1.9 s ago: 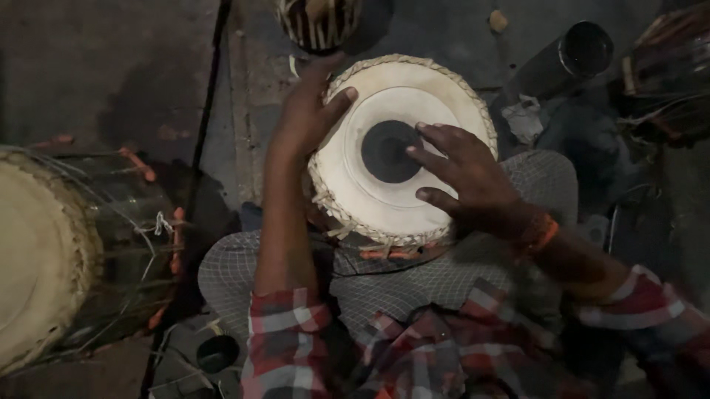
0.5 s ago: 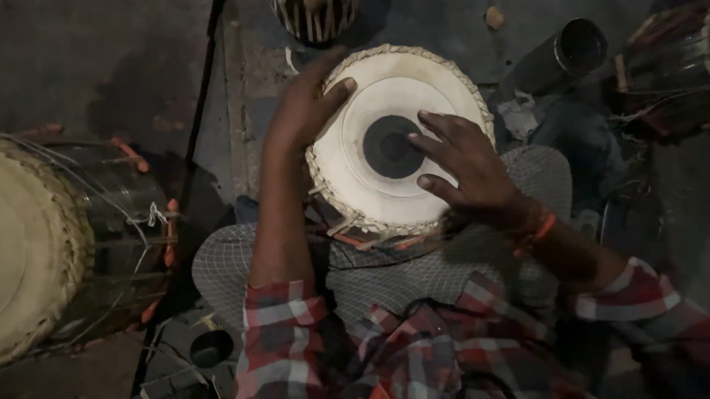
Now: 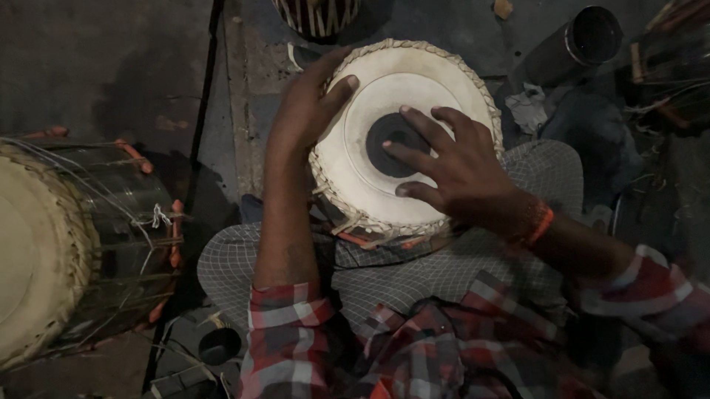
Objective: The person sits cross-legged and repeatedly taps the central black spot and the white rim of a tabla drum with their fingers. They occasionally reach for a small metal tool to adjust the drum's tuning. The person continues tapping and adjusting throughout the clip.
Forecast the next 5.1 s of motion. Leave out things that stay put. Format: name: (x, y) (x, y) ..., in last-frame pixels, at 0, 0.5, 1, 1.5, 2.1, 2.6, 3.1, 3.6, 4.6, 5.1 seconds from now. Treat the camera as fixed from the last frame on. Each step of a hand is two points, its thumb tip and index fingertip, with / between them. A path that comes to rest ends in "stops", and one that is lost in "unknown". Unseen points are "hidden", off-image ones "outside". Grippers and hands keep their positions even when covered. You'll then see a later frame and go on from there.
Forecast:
tabla drum with white head and black spot: (405, 139) (405, 137) (403, 138) (405, 138) (404, 135) (404, 133) (404, 133) (398, 131) (398, 131) (374, 122)
left hand: (353, 81)/(344, 49) (347, 76)/(332, 57) (355, 83)/(346, 50) (352, 84)/(344, 51) (346, 81)/(319, 54) (354, 88)/(337, 46) (353, 80)/(335, 40) (350, 81)/(335, 41) (325, 82)/(313, 50) (198, 110)/(189, 98)
right hand: (403, 196)/(392, 149) (409, 204)/(405, 157) (428, 188)/(418, 144) (409, 194)/(401, 144) (433, 167)/(435, 122) (413, 195)/(402, 149) (410, 198)/(411, 150) (434, 169)/(432, 122) (548, 123)/(548, 124) (557, 198)/(571, 186)

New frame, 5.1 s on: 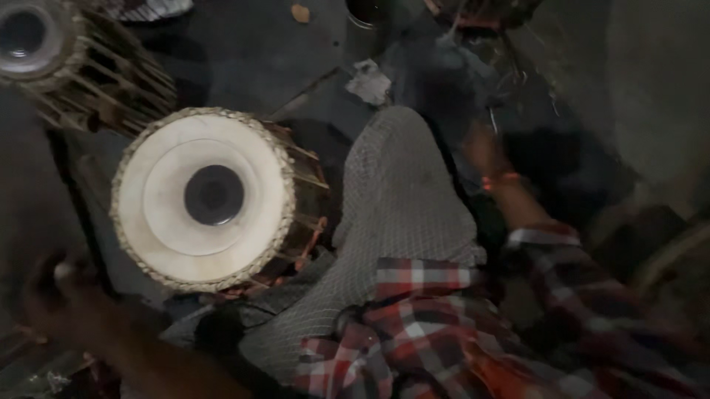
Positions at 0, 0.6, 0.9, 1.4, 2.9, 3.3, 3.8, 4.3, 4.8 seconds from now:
flat metal blade tool: hidden hidden hidden hidden (516, 70) (509, 67) (437, 112) (422, 131) (417, 130)
left hand: (66, 263)/(60, 255) (417, 231)/(421, 208) (469, 225)/(473, 212) (452, 195)/(452, 180) (460, 108)/(471, 83) (476, 114)/(475, 98) (439, 138)/(431, 141) (421, 157)/(413, 153) (419, 155)/(411, 159)
right hand: (455, 136)/(460, 119) (431, 150)/(433, 145) (412, 145)/(413, 137) (417, 133)/(419, 117) (517, 95)/(507, 97) (515, 78)/(510, 84) (474, 82)/(481, 72) (450, 76)/(453, 61) (469, 71)/(481, 59)

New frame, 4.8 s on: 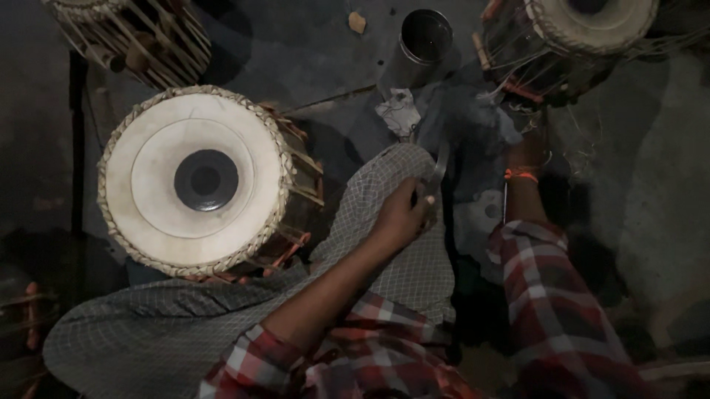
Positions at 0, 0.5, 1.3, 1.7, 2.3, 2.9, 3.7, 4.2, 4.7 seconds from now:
tabla drum with white head and black spot: (195, 182) (195, 182) (195, 182) (247, 165) (246, 171) (242, 169) (246, 171) (249, 175) (253, 176)
flat metal blade tool: (438, 172) (440, 168) (51, 132) hidden hidden hidden hidden hidden hidden
left hand: (432, 196)/(423, 197) (433, 191)/(431, 178) (130, 152)/(123, 135) (176, 124)/(178, 107) (165, 131)/(175, 117) (167, 126)/(168, 105) (168, 130)/(167, 111) (182, 135)/(172, 114) (187, 139)/(186, 121)
right hand: (507, 129)/(522, 121) (454, 164)/(450, 157) (414, 155)/(417, 105) (272, 208)/(252, 160) (287, 216)/(259, 170) (282, 206)/(253, 158) (270, 210)/(248, 162) (281, 192)/(260, 139) (278, 215)/(244, 167)

